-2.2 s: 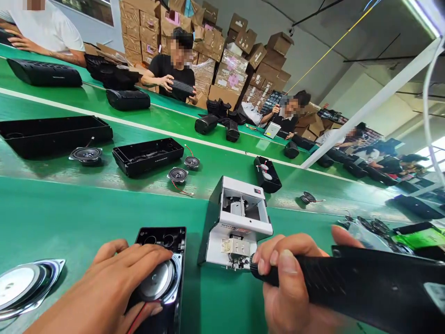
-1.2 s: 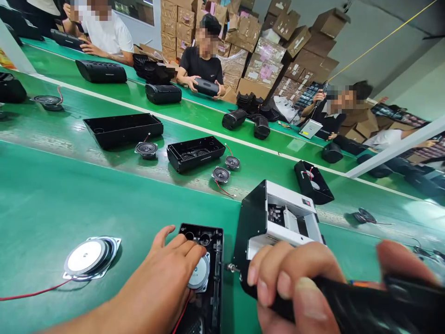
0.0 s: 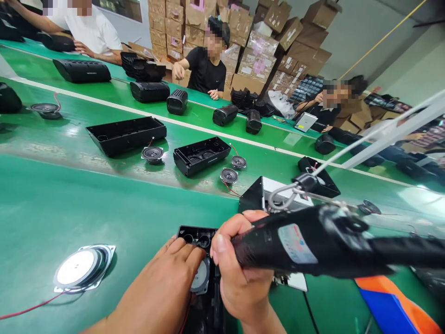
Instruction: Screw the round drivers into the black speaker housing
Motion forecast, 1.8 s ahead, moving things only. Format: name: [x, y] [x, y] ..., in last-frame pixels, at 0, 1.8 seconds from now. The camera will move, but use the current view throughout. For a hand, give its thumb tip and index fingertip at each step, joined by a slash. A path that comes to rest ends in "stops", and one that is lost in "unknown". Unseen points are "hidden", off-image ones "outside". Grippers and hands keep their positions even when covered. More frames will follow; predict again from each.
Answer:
black electric screwdriver: [296, 243] outside
black speaker housing: [198, 286] [198, 314]
left hand: [178, 285]/[206, 268] [179, 296]/[199, 281]
right hand: [220, 238]/[231, 225] [260, 326]/outside

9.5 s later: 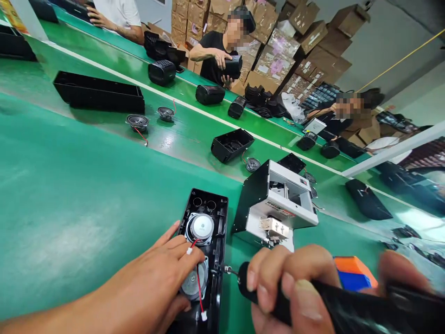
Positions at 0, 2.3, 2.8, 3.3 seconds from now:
black electric screwdriver: [348, 308] [420, 248] [365, 294] outside
left hand: [174, 300]/[206, 275] [178, 287]/[204, 270] [176, 294]/[198, 286] [179, 294]/[195, 288]
right hand: [299, 273]/[292, 307] [313, 223]/[358, 217] unknown

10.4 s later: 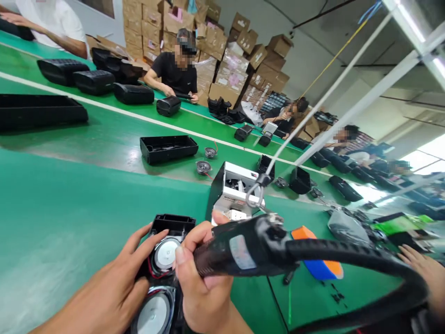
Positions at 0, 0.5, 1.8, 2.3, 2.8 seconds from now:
black electric screwdriver: [233, 250] [326, 239] [249, 259] [232, 272] [359, 276]
black speaker housing: [164, 281] [166, 277] [167, 290] [168, 267] hidden
right hand: [187, 248]/[206, 226] [256, 212]/[294, 205] [199, 258]/[226, 232] [186, 268]/[195, 256] [270, 236]/[330, 221]

